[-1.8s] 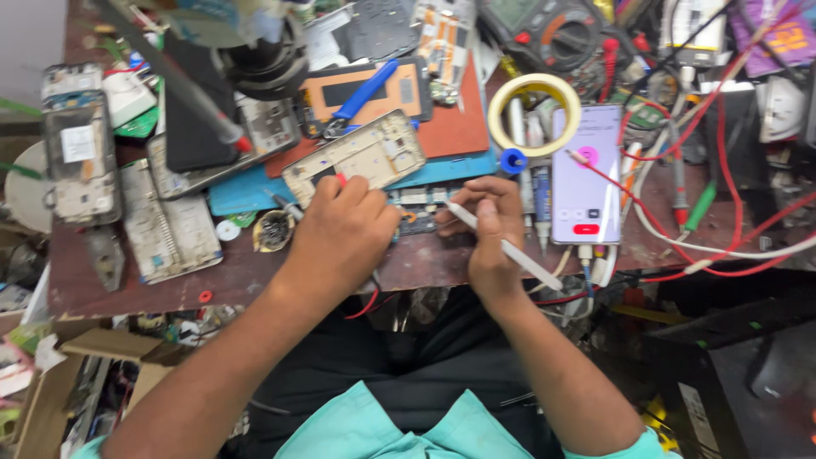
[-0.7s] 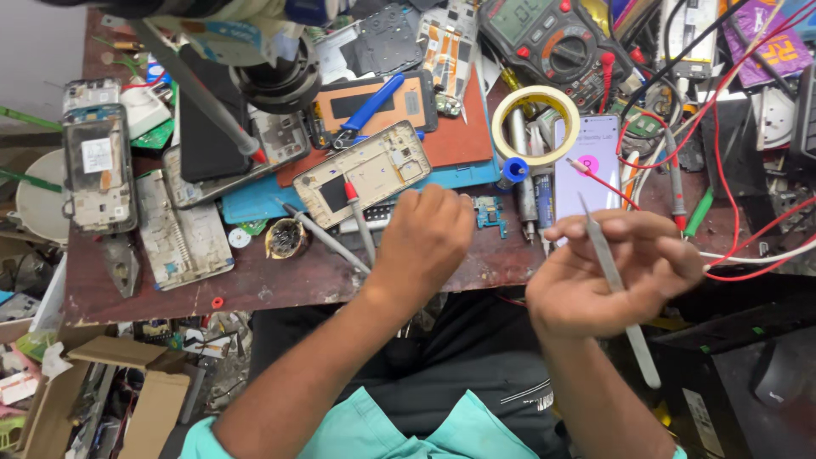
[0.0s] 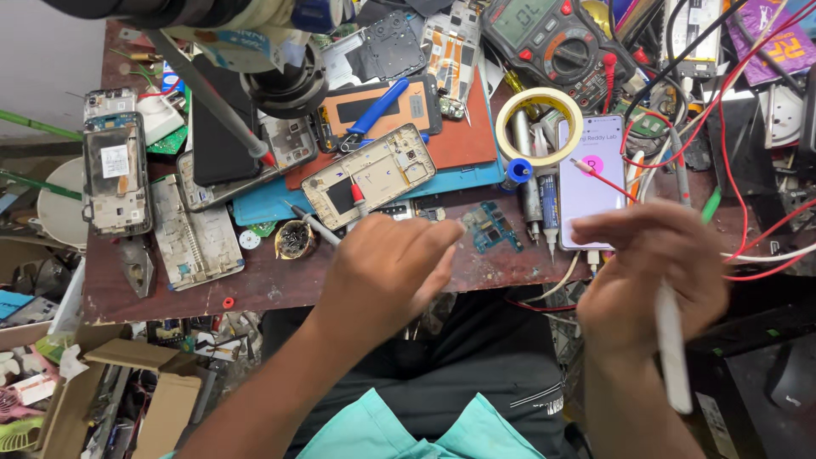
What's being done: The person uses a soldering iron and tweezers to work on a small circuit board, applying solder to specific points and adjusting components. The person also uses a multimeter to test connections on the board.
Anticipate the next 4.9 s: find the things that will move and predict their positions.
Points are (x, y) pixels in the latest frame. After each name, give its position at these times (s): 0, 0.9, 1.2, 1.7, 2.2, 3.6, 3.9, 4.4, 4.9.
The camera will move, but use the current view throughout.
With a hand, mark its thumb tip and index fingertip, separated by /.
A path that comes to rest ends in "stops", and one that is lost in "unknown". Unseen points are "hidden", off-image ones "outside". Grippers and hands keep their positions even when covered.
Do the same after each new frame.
blue phone circuit board: (464, 231) (471, 351) (435, 295) (401, 285) (410, 299) (414, 293) stops
metal tweezers: (668, 319) (606, 342) (602, 309) (554, 401) (560, 412) (561, 403) (563, 404) (559, 403) (565, 408)
left hand: (451, 253)/(452, 230) (467, 390)/(487, 355) (452, 324)/(456, 282) (414, 319)/(409, 271) (420, 337)/(414, 284) (425, 322)/(416, 275) stops
right hand: (673, 242)/(643, 236) (526, 308)/(519, 333) (559, 278)/(517, 303) (494, 445)/(487, 412) (489, 458)/(482, 423) (490, 447)/(482, 414) (494, 445)/(486, 411) (493, 457)/(483, 412) outside/(485, 414)

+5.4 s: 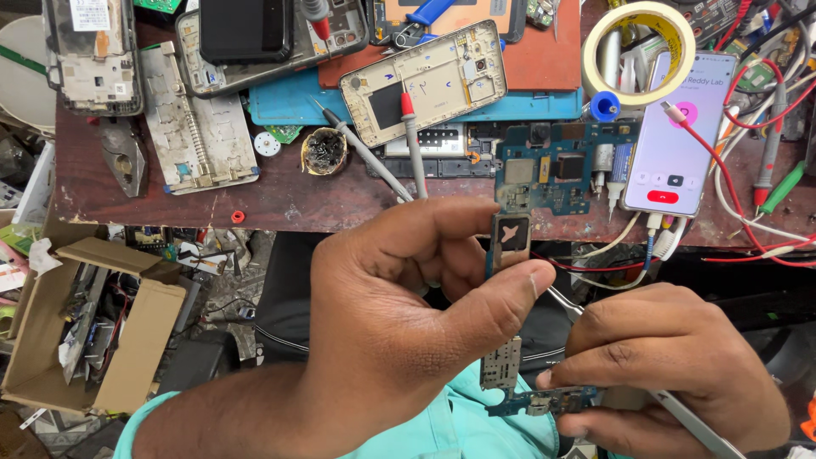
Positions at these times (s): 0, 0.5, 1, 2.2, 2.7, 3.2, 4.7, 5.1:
blue phone circuit board: (511, 242) (435, 177) (474, 210) (502, 194) stops
metal tweezers: (654, 390) (689, 247) outside outside stops
small round flux tin: (324, 150) (324, 150) (324, 150) (324, 150) (325, 163) (425, 179) (538, 159) (537, 159)
gray soldering iron: hidden hidden hidden hidden hidden hidden (644, 238) (613, 240)
left hand: (531, 284)/(516, 228) (418, 232)/(418, 178) (480, 241)/(493, 196) (369, 218)/(354, 194) (336, 181)/(301, 149) (425, 202)/(402, 155) (515, 175)/(541, 133) (515, 175)/(543, 133)
right hand: (562, 438)/(553, 383) (643, 231)/(615, 189) outside unknown

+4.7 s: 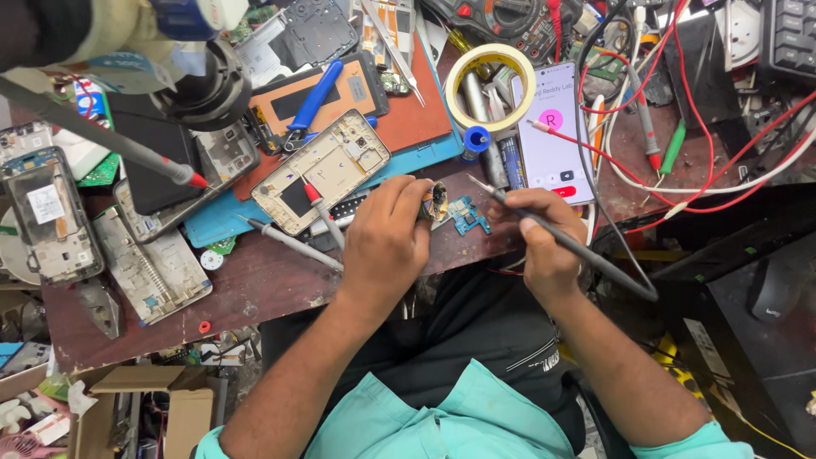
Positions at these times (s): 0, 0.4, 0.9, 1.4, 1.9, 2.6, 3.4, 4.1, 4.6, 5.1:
gray soldering iron: (555, 235) (531, 244) (537, 253) (561, 255) (563, 259) (543, 258) (557, 255) (549, 251) (557, 248) (556, 247)
left hand: (422, 219)/(424, 183) (424, 218)/(428, 181) (418, 214)/(428, 184) (421, 211)/(436, 182) stops
right hand: (523, 223)/(519, 205) (485, 230)/(485, 212) (475, 226)/(485, 214) (486, 224)/(500, 220) (487, 227)/(504, 225) (476, 228)/(488, 219) (484, 227)/(501, 225) (479, 225)/(492, 220) (491, 219)/(509, 221) (488, 220)/(507, 222)

